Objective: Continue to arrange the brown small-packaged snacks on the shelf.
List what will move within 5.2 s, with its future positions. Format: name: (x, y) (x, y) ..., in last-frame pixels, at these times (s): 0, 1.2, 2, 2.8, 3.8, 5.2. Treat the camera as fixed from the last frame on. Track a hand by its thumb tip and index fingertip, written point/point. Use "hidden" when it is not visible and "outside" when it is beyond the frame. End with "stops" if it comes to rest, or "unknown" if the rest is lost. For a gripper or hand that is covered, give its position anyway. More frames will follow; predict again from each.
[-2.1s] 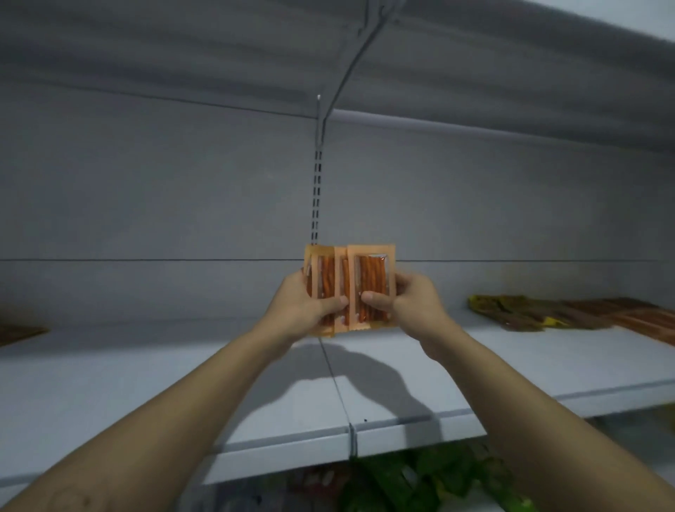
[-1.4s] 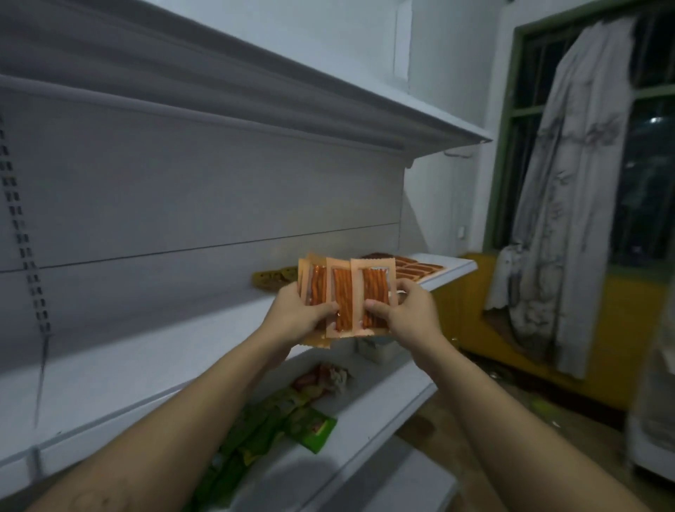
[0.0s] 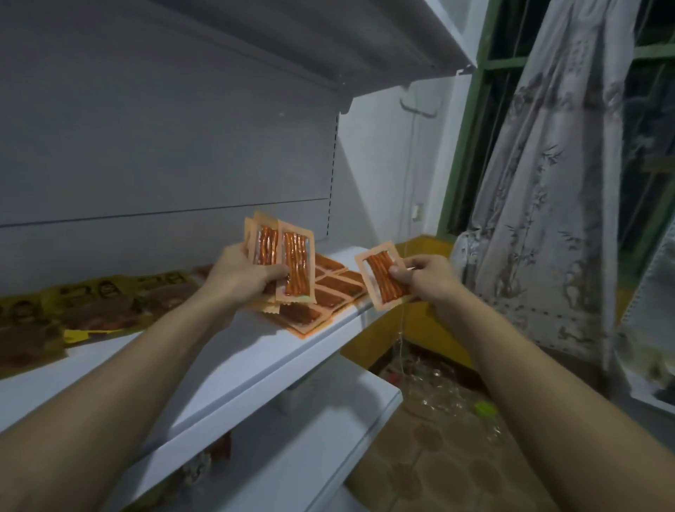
small bunch of orange-brown snack packets: (281, 262) (327, 231) (188, 240) (211, 247) (235, 241) (241, 264)
left hand: (290, 265)/(284, 256) (325, 232)/(314, 225) (198, 245)/(192, 243) (215, 234)/(220, 240) (229, 246)/(233, 238) (236, 246)/(216, 232)
right hand: (389, 265)/(391, 268) (339, 227)/(342, 236) (225, 260)/(237, 259) (223, 238)/(238, 243) (239, 237)/(244, 249) (260, 241)/(255, 221)

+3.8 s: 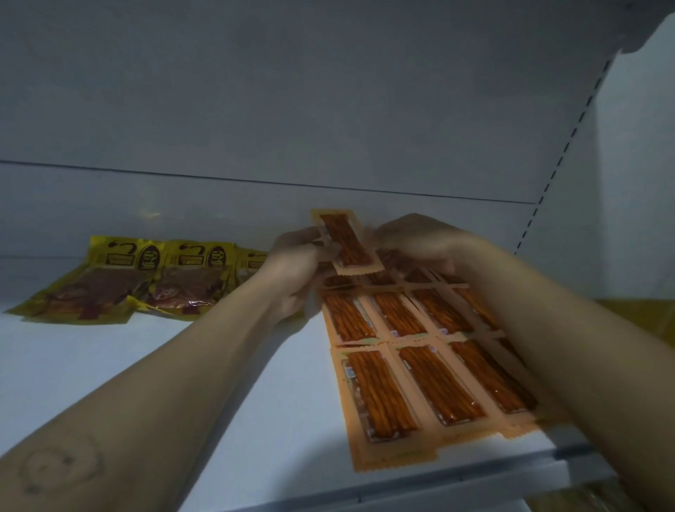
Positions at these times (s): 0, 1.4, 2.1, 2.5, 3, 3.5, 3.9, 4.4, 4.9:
small bunch of orange-brown snack packets: (345, 242) (348, 275) hidden hidden hidden hidden hidden hidden hidden
left hand: (338, 246)/(350, 236) (344, 250)/(331, 222) (30, 376)/outside unknown
right hand: (361, 237)/(366, 253) (387, 249)/(396, 218) (100, 344)/(131, 214) outside unknown

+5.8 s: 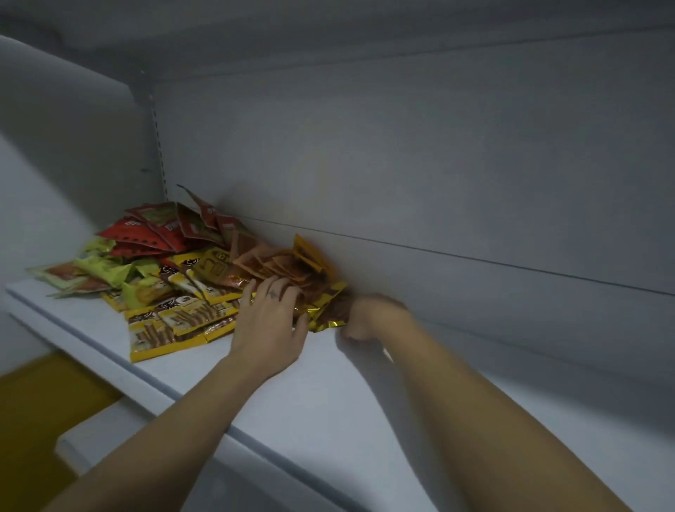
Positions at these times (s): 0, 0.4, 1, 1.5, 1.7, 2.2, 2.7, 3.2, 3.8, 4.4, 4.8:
thick bunch of orange-brown snack packets: (290, 266) (290, 266) (296, 269) (293, 274) (292, 270) (296, 266) (316, 225) (489, 267) (555, 345) (546, 354) (547, 353)
left hand: (301, 317)/(292, 299) (291, 275)/(265, 256) (292, 272)/(266, 255) (288, 275)/(281, 265) (294, 270)/(288, 265) (297, 264)/(291, 254) (315, 224)/(313, 210) (502, 288)/(502, 259) (556, 385)/(546, 322) (543, 370)/(540, 366) (555, 372)/(540, 343)
right hand: (346, 330)/(352, 323) (318, 257)/(337, 260) (302, 282)/(314, 257) (314, 275)/(323, 274) (310, 273)/(323, 274) (316, 266)/(324, 268) (334, 237)/(340, 214) (508, 273)/(516, 279) (567, 364)/(581, 346) (552, 359)/(554, 348) (550, 368)/(554, 339)

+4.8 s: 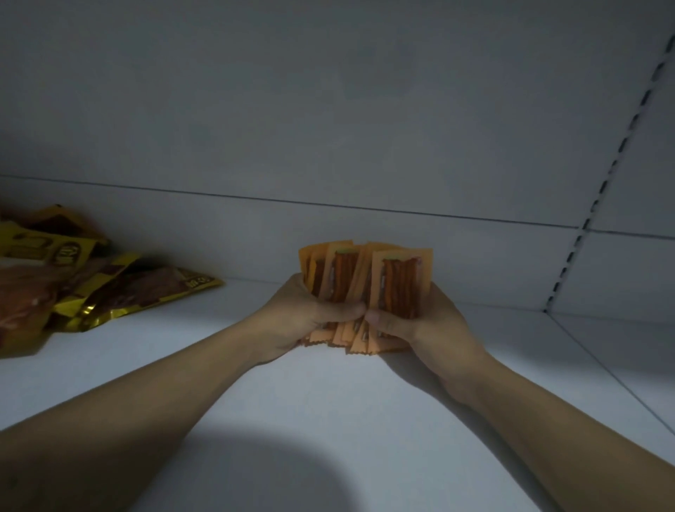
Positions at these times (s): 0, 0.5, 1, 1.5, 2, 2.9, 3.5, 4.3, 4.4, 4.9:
thick bunch of orange-brown snack packets: (365, 296) (360, 301) (364, 295) (373, 299) (366, 298) (374, 286) (413, 295) outside outside hidden
left hand: (368, 315)/(362, 286) (355, 311)/(361, 288) (351, 307)/(358, 283) (358, 321)/(361, 289) (348, 311)/(346, 281) (344, 300)/(342, 261) (363, 309)/(361, 287) outside outside unknown
right hand: (361, 312)/(367, 280) (367, 318)/(369, 286) (374, 320)/(376, 282) (378, 319)/(372, 285) (377, 319)/(375, 284) (386, 306)/(401, 275) (429, 308)/(447, 284) outside outside unknown

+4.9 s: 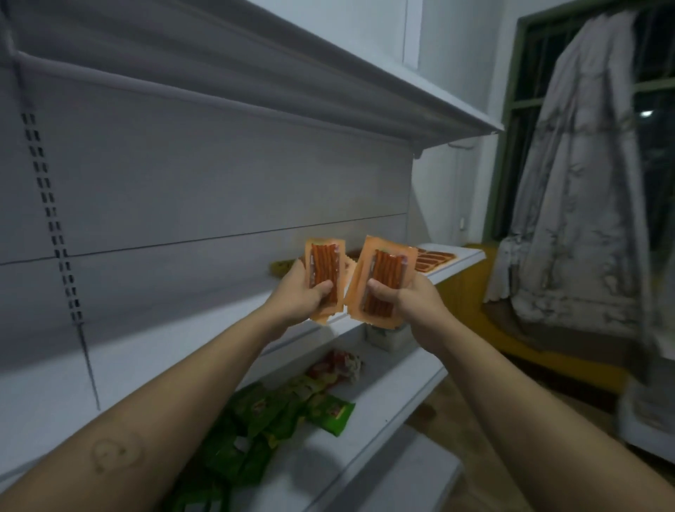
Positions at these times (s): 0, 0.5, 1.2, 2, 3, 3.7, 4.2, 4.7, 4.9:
thick bunch of orange-brown snack packets: (358, 280) (431, 265) (416, 219) (392, 214) (397, 233) (401, 225) (382, 227) (373, 239) (374, 240)
orange-brown snack packet: hidden hidden hidden (402, 208) (397, 243) stops
orange-brown snack packet: hidden hidden hidden hidden hidden (412, 218) (405, 222) (395, 255) (394, 257)
left hand: (333, 280)/(337, 269) (419, 265)/(427, 270) (424, 213)/(429, 217) (399, 210)/(399, 215) (405, 229)/(396, 236) (407, 217)/(402, 227) (386, 224)/(385, 227) (380, 232)/(376, 238) (382, 233)/(378, 239)
right hand: (366, 279)/(369, 266) (435, 264)/(433, 260) (417, 208)/(421, 212) (399, 206)/(405, 211) (396, 239)/(399, 239) (403, 220)/(397, 225) (393, 225)/(401, 228) (386, 259)/(391, 253) (386, 260)/(390, 255)

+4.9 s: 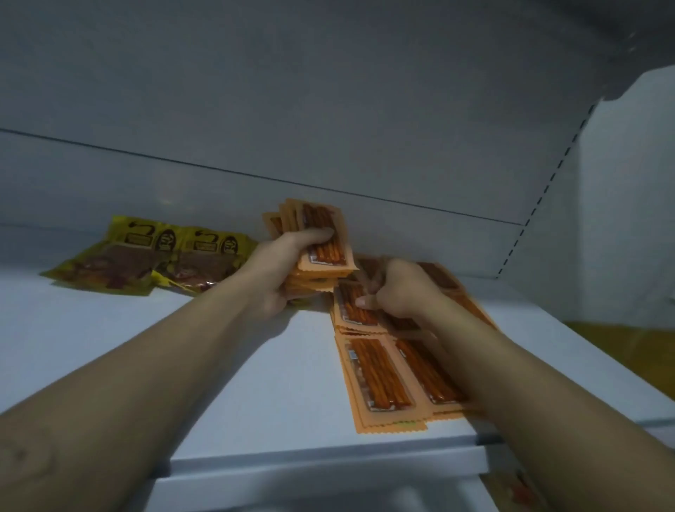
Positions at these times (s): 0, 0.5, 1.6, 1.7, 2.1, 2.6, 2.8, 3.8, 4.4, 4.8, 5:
thick bunch of orange-brown snack packets: (314, 243) (325, 243) (355, 254) (357, 254) (364, 259) (370, 262) (376, 263) (405, 245) (439, 266) stops
orange-brown snack packet: hidden hidden hidden (369, 247) (429, 240) (437, 308) stops
orange-brown snack packet: hidden hidden hidden hidden hidden hidden hidden (492, 265) (502, 314) (552, 332) (552, 332)
left hand: (335, 233)/(336, 245) (347, 222)/(354, 244) (373, 252)/(372, 260) (383, 249)/(381, 261) (379, 268)/(381, 267) (387, 273)/(386, 270) (392, 274)/(391, 272) (425, 247)/(418, 252) (454, 270)/(447, 274) (461, 274)/(444, 273) (464, 276)/(440, 269)
right hand: (351, 300)/(372, 294) (342, 224)/(357, 236) (398, 224)/(401, 236) (368, 246)/(377, 250) (435, 245)/(439, 246) (439, 301)/(461, 311) (444, 293)/(469, 306) (489, 264)/(496, 257) (471, 306)/(471, 295) (440, 299)/(430, 285) (454, 232)/(444, 238)

